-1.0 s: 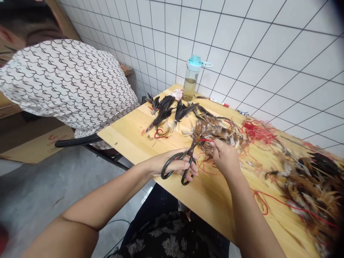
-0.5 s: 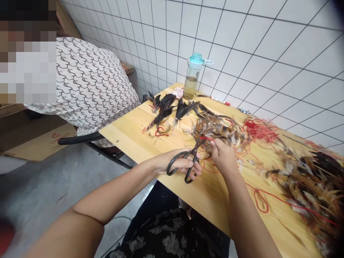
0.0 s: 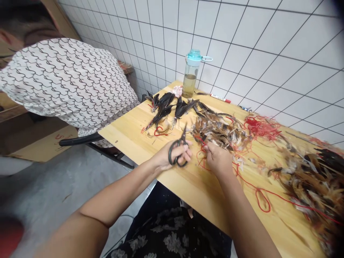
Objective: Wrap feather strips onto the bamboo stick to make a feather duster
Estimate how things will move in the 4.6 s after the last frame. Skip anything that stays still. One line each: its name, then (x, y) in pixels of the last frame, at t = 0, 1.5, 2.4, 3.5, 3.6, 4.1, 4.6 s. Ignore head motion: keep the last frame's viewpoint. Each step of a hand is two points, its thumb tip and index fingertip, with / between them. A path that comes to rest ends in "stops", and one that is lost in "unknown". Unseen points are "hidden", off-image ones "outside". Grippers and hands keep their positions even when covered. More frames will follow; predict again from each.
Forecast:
black scissors: (181, 145) (158, 108) (181, 130) (201, 164) (202, 166) (202, 170) (200, 162)
long red string: (261, 195) (262, 195) (254, 186) (266, 190) (270, 194) (271, 201) (265, 192)
left hand: (189, 144)/(190, 142) (160, 116)/(159, 107) (192, 136)/(188, 128) (211, 173)/(213, 168) (210, 176)/(214, 172) (207, 176)/(217, 178) (210, 162)/(216, 165)
right hand: (208, 148)/(207, 152) (209, 144)/(206, 152) (219, 143)/(215, 150) (214, 150)/(214, 137) (218, 154)/(214, 135) (222, 152)/(214, 158) (214, 146)/(218, 158)

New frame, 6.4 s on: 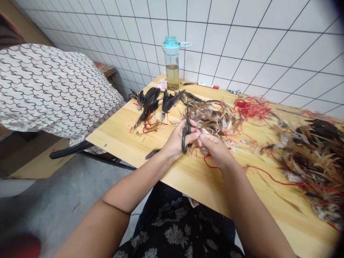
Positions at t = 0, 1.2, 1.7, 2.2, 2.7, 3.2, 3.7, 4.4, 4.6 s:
black scissors: (187, 129) (135, 108) (193, 146) (203, 146) (204, 142) (201, 144) (201, 144) (193, 126) (192, 127)
long red string: (250, 167) (254, 171) (266, 173) (271, 173) (273, 167) (265, 166) (266, 170) (252, 166) (244, 164)
left hand: (204, 134)/(196, 126) (147, 113)/(140, 105) (207, 151)/(208, 148) (217, 151)/(215, 151) (214, 147)/(218, 148) (205, 149)/(217, 156) (208, 145)/(219, 152) (207, 131)/(205, 124) (207, 130)/(203, 125)
right hand: (199, 135)/(201, 145) (208, 130)/(209, 141) (218, 129)/(218, 139) (222, 128)/(223, 138) (223, 129)/(220, 121) (222, 133)/(220, 144) (210, 135)/(218, 149) (206, 131)/(209, 145) (200, 134)/(205, 147)

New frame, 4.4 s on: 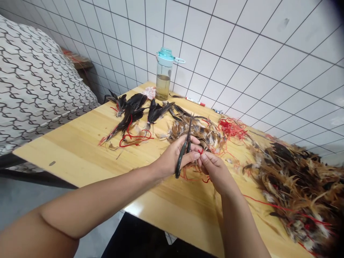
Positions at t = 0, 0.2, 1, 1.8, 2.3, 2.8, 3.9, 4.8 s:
black scissors: (185, 145) (184, 146) (140, 96) (183, 140) (182, 141) (161, 118) (188, 166) (192, 176)
long red string: (250, 198) (242, 196) (251, 204) (245, 199) (245, 197) (261, 193) (259, 192) (268, 212)
left hand: (202, 154)/(198, 144) (202, 152)/(196, 145) (146, 104)/(144, 94) (197, 151)/(192, 140) (196, 151)/(191, 140) (181, 126)/(172, 119) (202, 172)/(203, 169) (202, 192)/(209, 193)
right hand: (200, 153)/(201, 167) (193, 156)/(196, 170) (200, 154)/(200, 165) (193, 159)/(193, 169) (191, 160)/(191, 169) (215, 152)/(215, 161) (212, 154)/(211, 161) (212, 170)/(201, 166)

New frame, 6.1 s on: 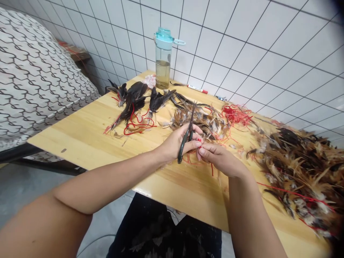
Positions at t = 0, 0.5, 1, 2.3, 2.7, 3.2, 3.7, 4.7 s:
black scissors: (188, 134) (160, 103) (169, 106) hidden (93, 124) (105, 131) (109, 133) (109, 133)
long red string: (263, 185) (244, 177) hidden hidden hidden (295, 187) stops
left hand: (205, 143)/(201, 133) (182, 111)/(174, 102) (185, 115)/(175, 103) unknown
right hand: (199, 150)/(200, 161) (231, 141)/(227, 152) unknown

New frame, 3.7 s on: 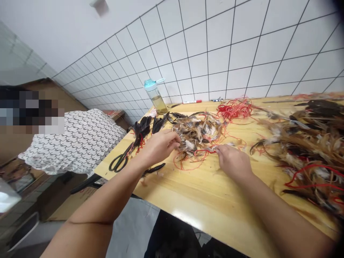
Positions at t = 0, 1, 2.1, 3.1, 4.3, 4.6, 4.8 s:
long dark feather: hidden (199, 143) (201, 139) (236, 145) stops
left hand: (178, 143)/(179, 144) (189, 134)/(193, 135) (195, 141)/(196, 141) (192, 139)/(192, 140) (201, 147)/(202, 148) (207, 151)/(205, 153) (204, 146)/(202, 148)
right hand: (219, 151)/(218, 153) (220, 147)/(220, 152) (206, 153)/(208, 160) (210, 152)/(209, 151) (206, 150)/(207, 158) (204, 154)/(205, 162) (203, 154)/(205, 161)

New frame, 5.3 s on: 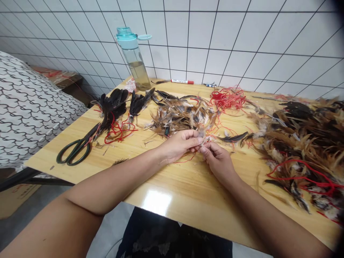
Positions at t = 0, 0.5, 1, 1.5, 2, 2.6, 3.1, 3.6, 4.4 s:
left hand: (207, 140)/(201, 142) (205, 143)/(202, 145) (168, 125)/(174, 129) (176, 130)/(178, 133) (204, 141)/(197, 140) (196, 134)/(196, 132) (183, 134)/(181, 133) (178, 138)/(177, 138) (202, 139)/(195, 140)
right hand: (200, 147)/(201, 154) (201, 147)/(202, 153) (204, 144)/(202, 150) (203, 144)/(202, 150) (203, 144)/(202, 151) (202, 146)/(202, 151) (205, 142)/(205, 149) stops

